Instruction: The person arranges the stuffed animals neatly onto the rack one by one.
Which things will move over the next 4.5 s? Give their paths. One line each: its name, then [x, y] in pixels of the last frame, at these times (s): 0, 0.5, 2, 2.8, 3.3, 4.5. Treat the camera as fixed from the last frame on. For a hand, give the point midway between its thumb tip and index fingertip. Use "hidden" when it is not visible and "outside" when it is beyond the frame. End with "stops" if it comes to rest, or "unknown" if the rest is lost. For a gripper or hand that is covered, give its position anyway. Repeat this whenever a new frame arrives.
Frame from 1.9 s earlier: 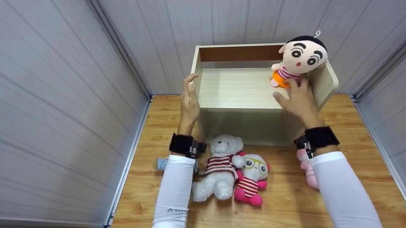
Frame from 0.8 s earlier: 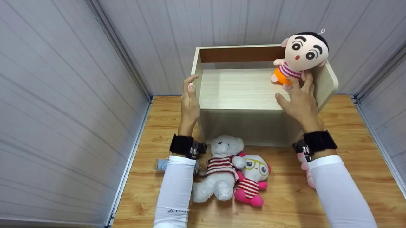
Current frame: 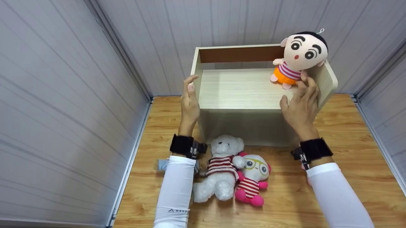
right hand: [289, 88] [285, 105] [282, 162] [317, 157] [314, 164] [313, 165]

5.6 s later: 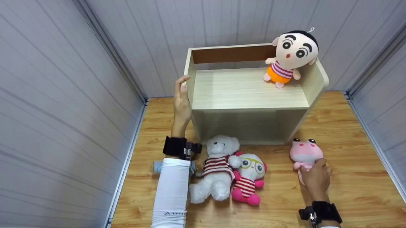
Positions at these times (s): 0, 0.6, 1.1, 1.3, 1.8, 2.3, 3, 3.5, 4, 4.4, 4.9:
pink frog plush: [308, 160] [308, 160] [308, 160] [308, 161] [309, 161] [310, 162] [303, 155] [297, 147] [295, 134] [296, 123] [287, 99]
right hand: [308, 163] [308, 164] [308, 164] [307, 164] [308, 166] [310, 168] [303, 161] [298, 154] [294, 141] [295, 131] [284, 107]

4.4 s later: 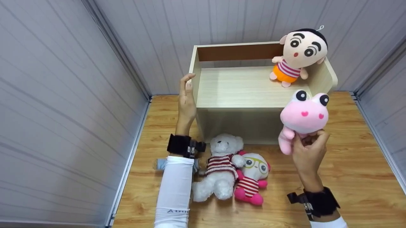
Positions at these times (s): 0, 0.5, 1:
pink frog plush: [303, 124] [294, 99] [285, 79]
right hand: [301, 131] [290, 107] [283, 88]

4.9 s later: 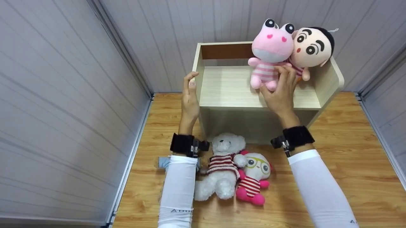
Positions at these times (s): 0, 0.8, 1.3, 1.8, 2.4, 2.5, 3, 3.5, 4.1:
right hand: [266, 75] [269, 91] [267, 104] [266, 121] [256, 153] [256, 157] [253, 161] stops

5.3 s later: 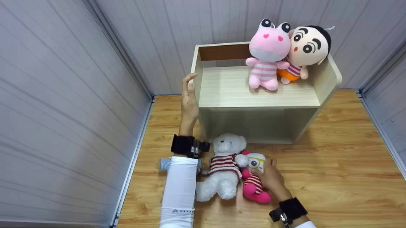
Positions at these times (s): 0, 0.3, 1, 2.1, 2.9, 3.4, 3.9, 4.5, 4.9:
pink and white panda plush with yellow glasses: [256, 175] [256, 175] [257, 175] [260, 174] [260, 169] [261, 168] [260, 165] [258, 158] [257, 157]
right hand: [257, 162] [258, 164] [260, 164] [262, 162] [264, 159] [265, 158] [265, 156] [262, 148] [262, 148]

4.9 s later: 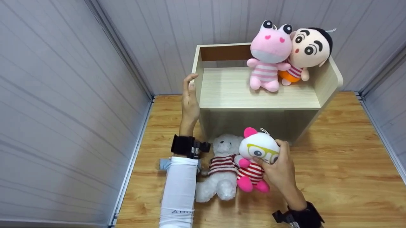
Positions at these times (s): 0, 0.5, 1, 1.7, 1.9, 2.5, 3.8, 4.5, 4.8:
pink and white panda plush with yellow glasses: [258, 158] [257, 156] [255, 144] [255, 126] [258, 124] [253, 109] [239, 84] [233, 76] [232, 76]
right hand: [262, 149] [262, 146] [262, 134] [266, 121] [270, 120] [267, 107] [250, 81] [242, 72] [239, 73]

